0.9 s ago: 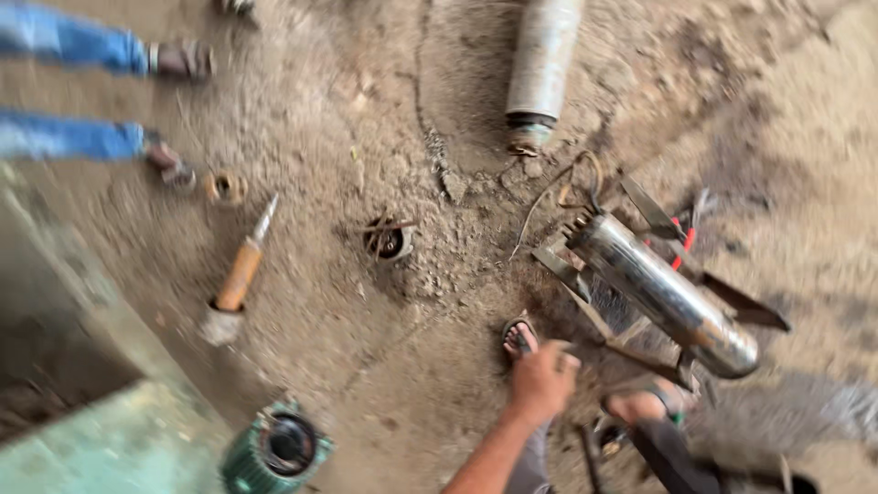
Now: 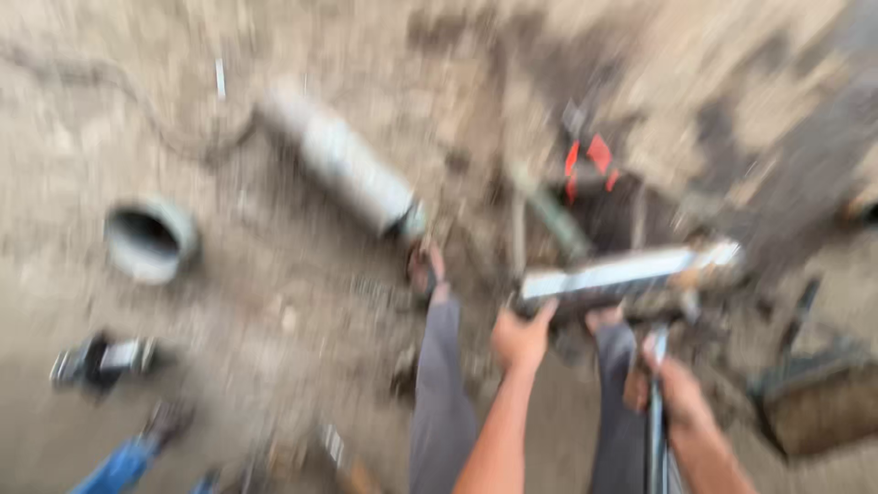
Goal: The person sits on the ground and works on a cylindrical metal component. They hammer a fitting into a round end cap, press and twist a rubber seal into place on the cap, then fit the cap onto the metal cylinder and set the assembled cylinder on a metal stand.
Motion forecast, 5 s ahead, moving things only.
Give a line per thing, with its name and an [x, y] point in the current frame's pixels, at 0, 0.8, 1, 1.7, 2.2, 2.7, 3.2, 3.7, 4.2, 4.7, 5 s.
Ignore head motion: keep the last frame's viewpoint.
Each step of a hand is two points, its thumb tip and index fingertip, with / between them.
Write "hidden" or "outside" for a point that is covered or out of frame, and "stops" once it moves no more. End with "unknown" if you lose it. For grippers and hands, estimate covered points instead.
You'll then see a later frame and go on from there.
steel hammer with dark handle: [658, 391] [652, 402] [656, 413] [668, 435] [680, 426] [477, 385] [490, 364] [505, 370] [520, 362] [479, 413] [525, 447]
left hand: [557, 306]/[520, 300] [555, 317]/[524, 326] [549, 314]/[515, 305] [536, 318]/[507, 320] [455, 292]/[458, 292] [411, 311]/[420, 312] [382, 334]/[389, 337] [367, 371]/[373, 372] [365, 380]/[369, 380] [417, 314]/[414, 312] [486, 293]/[467, 290]
right hand: [646, 339]/[646, 370] [645, 396]/[641, 427] [647, 407]/[640, 430] [658, 426]/[653, 448] [674, 426]/[667, 453] [456, 382]/[470, 379] [474, 354]/[487, 352] [485, 355]/[495, 352] [492, 351]/[507, 354] [468, 420]/[492, 404] [518, 460]/[524, 451]

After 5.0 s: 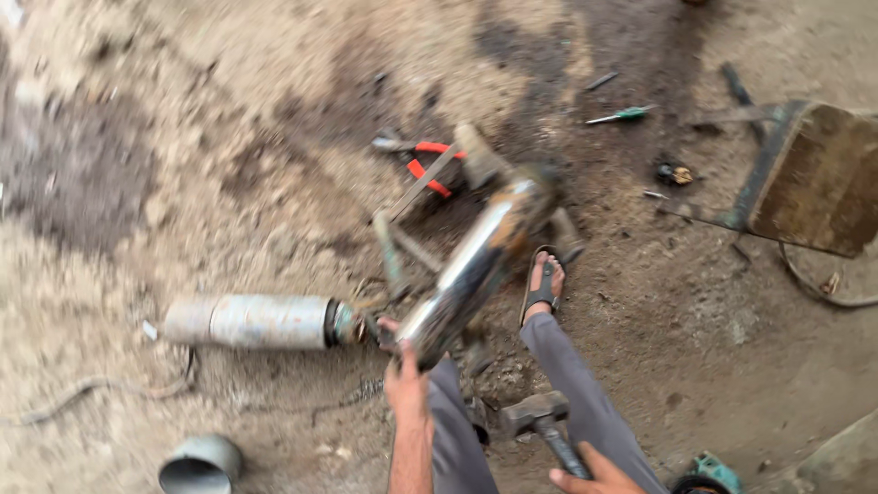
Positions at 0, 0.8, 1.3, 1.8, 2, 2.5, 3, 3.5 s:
steel hammer with dark handle: [558, 446] [637, 171] [622, 182] [650, 188] [675, 207] [684, 248] [649, 289] [673, 299]
left hand: [405, 348]/[404, 349] [388, 363]/[378, 374] [394, 364]/[379, 376] [392, 369]/[387, 377] [387, 369]/[389, 370] [395, 364]/[390, 367] [394, 369]/[391, 368] [390, 367]/[362, 374]
right hand: [552, 469]/[567, 447] [616, 168]/[617, 158] [599, 179]/[600, 175] [625, 181]/[629, 167] [650, 198]/[647, 190] [662, 229]/[662, 235] [620, 283]/[640, 282] [649, 305]/[661, 311]

